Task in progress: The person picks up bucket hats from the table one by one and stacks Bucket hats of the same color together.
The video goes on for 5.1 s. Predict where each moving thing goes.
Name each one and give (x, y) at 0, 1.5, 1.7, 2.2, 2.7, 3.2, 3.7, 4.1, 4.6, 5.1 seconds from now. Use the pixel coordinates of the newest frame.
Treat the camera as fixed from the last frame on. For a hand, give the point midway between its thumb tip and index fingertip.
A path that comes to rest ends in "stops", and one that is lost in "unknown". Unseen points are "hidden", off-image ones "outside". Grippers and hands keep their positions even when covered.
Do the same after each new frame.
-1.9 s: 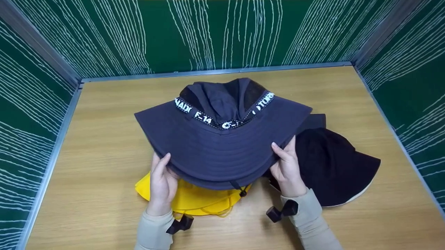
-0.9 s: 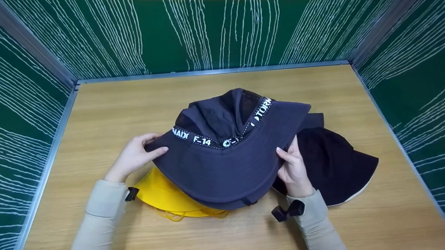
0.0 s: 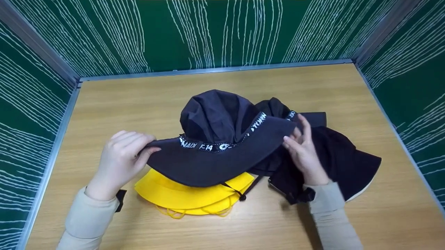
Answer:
dark grey bucket hat with lettered band: (219, 142) (172, 93) (171, 94) (173, 107) (170, 109) (172, 115) stops
left hand: (168, 143) (117, 92) (118, 92) (121, 92) (127, 106) (141, 120) (141, 123) (138, 126) (137, 119) (172, 121)
right hand: (297, 126) (249, 86) (243, 89) (238, 92) (238, 93) (236, 94) (231, 103) (233, 103) (238, 105) (255, 117)

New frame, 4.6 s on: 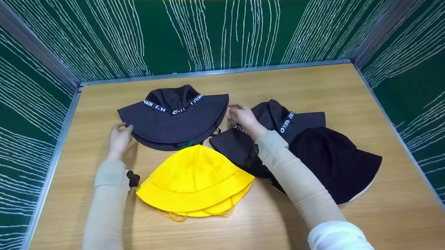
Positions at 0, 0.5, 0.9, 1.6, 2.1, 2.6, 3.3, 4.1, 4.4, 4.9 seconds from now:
dark grey bucket hat with lettered band: (273, 128) (273, 128) (273, 128) (273, 128) (273, 128) (273, 128) (273, 128) (273, 128) (267, 140) (270, 140)
left hand: (137, 123) (172, 124) (187, 146) (212, 138) (228, 127) (230, 129) (228, 129) (232, 133) (234, 134) (240, 126)
right hand: (237, 107) (255, 119) (279, 135) (285, 142) stops

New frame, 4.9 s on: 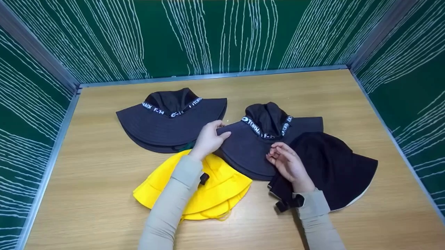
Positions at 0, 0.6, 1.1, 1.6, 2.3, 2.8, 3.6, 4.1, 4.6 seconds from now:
dark grey bucket hat with lettered band: (264, 140) (254, 110) (261, 110) (251, 125) (252, 129) (251, 114) (230, 113) (220, 128) (217, 137)
left hand: (238, 130) (233, 111) (223, 116) (209, 127) (204, 137) (206, 139) (205, 136) (194, 149) (186, 154)
right hand: (284, 145) (288, 144) (302, 138) (315, 127) (305, 126) (304, 125) (289, 125) (307, 114) (291, 127)

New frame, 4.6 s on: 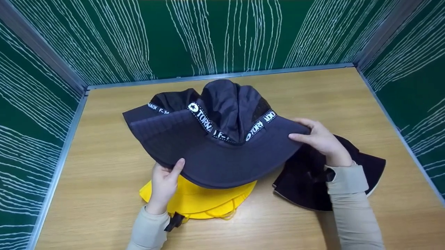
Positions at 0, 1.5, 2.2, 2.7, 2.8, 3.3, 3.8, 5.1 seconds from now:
dark grey bucket hat with lettered band: (221, 137) (208, 115) (174, 93) (171, 98) (170, 98) (168, 105) (173, 115) hidden
left hand: (191, 154) (140, 134) (108, 104) (116, 99) (119, 98) (123, 107) (130, 115) unknown
right hand: (296, 126) (285, 113) (253, 87) (238, 91) (238, 91) (237, 89) (236, 98) unknown

